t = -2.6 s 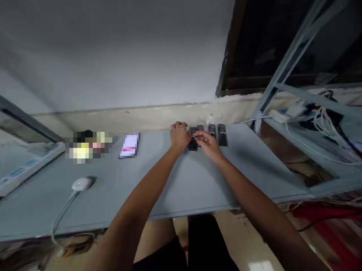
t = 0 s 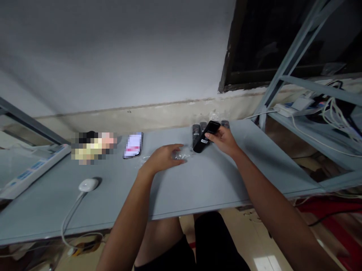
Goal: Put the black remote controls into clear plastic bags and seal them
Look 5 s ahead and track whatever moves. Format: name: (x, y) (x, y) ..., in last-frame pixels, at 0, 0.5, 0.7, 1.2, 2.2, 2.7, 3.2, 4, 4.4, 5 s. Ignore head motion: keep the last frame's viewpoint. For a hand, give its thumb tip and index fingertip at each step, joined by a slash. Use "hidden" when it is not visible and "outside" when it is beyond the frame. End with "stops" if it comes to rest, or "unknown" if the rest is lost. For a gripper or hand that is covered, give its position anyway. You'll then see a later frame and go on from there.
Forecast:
black remote control: (206, 136) (197, 135) (191, 138) (191, 142) (189, 140) (189, 141) (188, 140) (192, 148) (195, 150) (206, 135)
clear plastic bag: (180, 157) (185, 160) (181, 163) stops
left hand: (184, 162)/(184, 146) (195, 165)/(196, 151) (192, 152)/(193, 143) (185, 147)/(194, 141) (174, 146)/(179, 138) (174, 146)/(179, 137) (174, 146)/(179, 138) (189, 152)/(193, 142) (191, 151)/(197, 144) (192, 176)/(195, 152)
right hand: (204, 134)/(207, 131) (196, 149)/(196, 142) (194, 144)/(197, 140) (191, 146)/(193, 143) (200, 145)/(196, 130) (200, 146)/(196, 136) (199, 145)/(196, 135) (196, 142)/(201, 147) (195, 147)/(193, 143) (203, 136)/(217, 117)

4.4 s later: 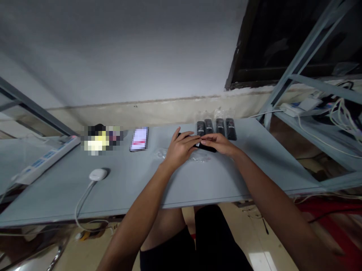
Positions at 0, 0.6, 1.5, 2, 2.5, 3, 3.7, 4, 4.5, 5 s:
black remote control: (201, 145) (210, 131) (207, 132) (202, 135) (198, 143) (196, 149) (194, 179) (193, 176) (192, 174) (194, 165)
clear plastic bag: (189, 157) (188, 159) (190, 147) (192, 147) (191, 174) (192, 175) (194, 175) (193, 172) (193, 170) (194, 164)
left hand: (196, 146)/(202, 139) (196, 170)/(200, 148) (193, 152)/(194, 140) (199, 153)/(199, 138) (192, 141)/(193, 141) (194, 144)/(193, 145) (198, 144)/(195, 144) (195, 141)/(192, 142) (196, 142)/(193, 141) (196, 144)/(193, 143)
right hand: (201, 142)/(199, 139) (208, 132)/(222, 114) (203, 135)/(223, 115) (198, 139)/(217, 119) (200, 140)/(201, 125) (199, 141)/(198, 130) (195, 152)/(196, 155) (196, 142)/(199, 147) (198, 139)/(200, 134) (197, 145)/(195, 141)

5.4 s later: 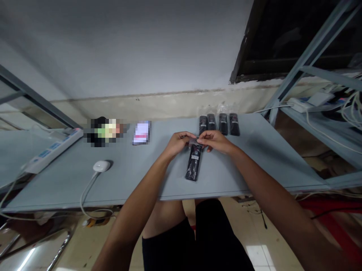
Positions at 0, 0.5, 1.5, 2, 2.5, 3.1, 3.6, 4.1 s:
black remote control: (194, 160) (195, 160) (196, 161) (195, 155) (195, 154) (195, 153) (196, 153) (201, 138)
clear plastic bag: (194, 159) (195, 158) (196, 158) (195, 154) (195, 152) (195, 153) (196, 152) (201, 138)
left hand: (192, 140)/(196, 138) (195, 139)/(197, 137) (195, 139)/(197, 137) (198, 141)/(193, 143) (199, 144)/(197, 146) (199, 143)/(198, 143) (200, 143)/(197, 143) (197, 145)/(204, 130)
right hand: (197, 141)/(199, 141) (197, 146)/(198, 138) (198, 136)/(198, 137) (198, 140)/(197, 132) (199, 137)/(198, 129) (200, 136)/(199, 128) (201, 133)/(200, 131) (204, 130)/(204, 122)

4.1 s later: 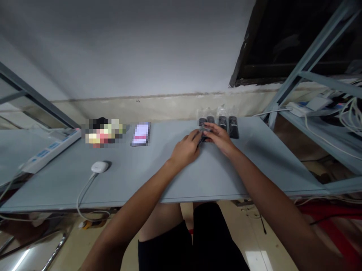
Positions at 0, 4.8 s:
black remote control: (200, 141) (188, 132)
clear plastic bag: (201, 140) (187, 132)

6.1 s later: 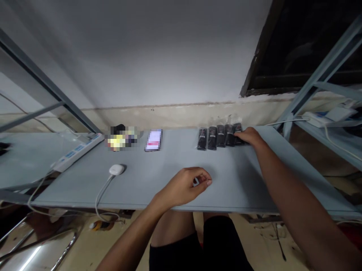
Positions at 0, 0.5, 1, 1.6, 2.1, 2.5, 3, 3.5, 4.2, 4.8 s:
black remote control: (238, 134) (236, 125) (213, 135) (209, 136) (209, 145) (215, 153) (230, 145) (231, 138) (216, 144) (209, 145)
clear plastic bag: (238, 132) (237, 122) (217, 133) (209, 135) (194, 142) (182, 152) (193, 152) (194, 156) (200, 160) (200, 160)
left hand: (212, 182)/(211, 184) (214, 153)/(211, 147) (202, 136)/(196, 131) (195, 121)/(195, 118) (187, 130)/(182, 121) (207, 157)/(212, 147) (196, 156)/(200, 151) (207, 159)/(208, 150) (211, 150)/(218, 140) (203, 149)/(208, 141)
right hand: (234, 135)/(239, 137) (231, 126)/(235, 125) (225, 129)/(224, 135) (221, 138)/(217, 139) (217, 147)/(213, 142) (218, 153)/(212, 148) (236, 142)/(234, 141) (226, 138)/(226, 133) (216, 145)/(218, 142) (215, 146)/(216, 142)

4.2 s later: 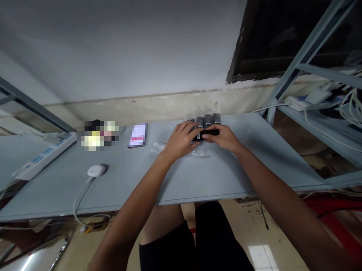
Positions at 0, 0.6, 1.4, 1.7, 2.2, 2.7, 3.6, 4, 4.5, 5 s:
black remote control: (203, 135) (196, 136) (196, 133) (195, 132) (195, 133) (195, 133) (192, 133) (196, 136) (200, 142) (210, 127)
left hand: (198, 142)/(204, 131) (190, 142)/(195, 132) (181, 139)/(186, 131) (181, 138)/(185, 130) (181, 139)/(186, 131) (181, 139)/(186, 131) (181, 138)/(185, 130) (190, 141)/(196, 132) (196, 145)/(203, 138) (198, 159)/(200, 141)
right hand: (202, 136)/(205, 132) (202, 137)/(203, 133) (209, 137)/(208, 126) (209, 136)/(209, 123) (209, 137)/(208, 125) (209, 137)/(207, 125) (209, 130)/(209, 124) (205, 131)/(205, 133) (203, 139)/(209, 141) (208, 133)/(209, 126)

